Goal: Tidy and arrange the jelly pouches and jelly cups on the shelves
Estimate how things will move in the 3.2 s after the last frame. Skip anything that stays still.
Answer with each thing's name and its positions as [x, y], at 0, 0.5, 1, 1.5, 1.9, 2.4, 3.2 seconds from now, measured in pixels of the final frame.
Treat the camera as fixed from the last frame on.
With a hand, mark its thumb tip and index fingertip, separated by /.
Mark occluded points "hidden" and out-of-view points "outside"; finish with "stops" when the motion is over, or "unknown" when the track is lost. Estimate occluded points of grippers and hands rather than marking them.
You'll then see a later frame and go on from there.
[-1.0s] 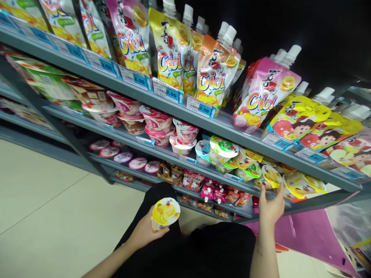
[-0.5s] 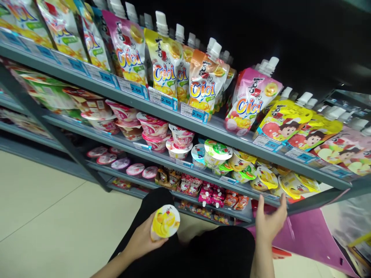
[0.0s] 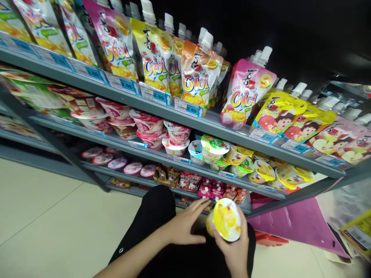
yellow-lidded fruit jelly cup: [225, 220] [274, 174] hidden hidden hidden hidden hidden
jelly cup with yellow rim: [239, 155] [239, 155] [239, 155] [239, 155] [240, 154] [252, 159] [272, 167]
left hand: [202, 242]/[209, 204] [170, 211]/[172, 205] [168, 208]/[171, 204] [167, 208]/[170, 202] [165, 205]/[165, 208] stops
right hand: [216, 230]/[238, 209] [264, 175]/[292, 174] unknown

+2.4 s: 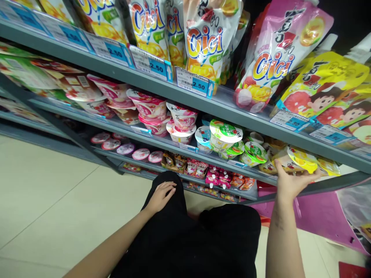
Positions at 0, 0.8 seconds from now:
jelly cup with yellow rim: [267, 148] [291, 158]

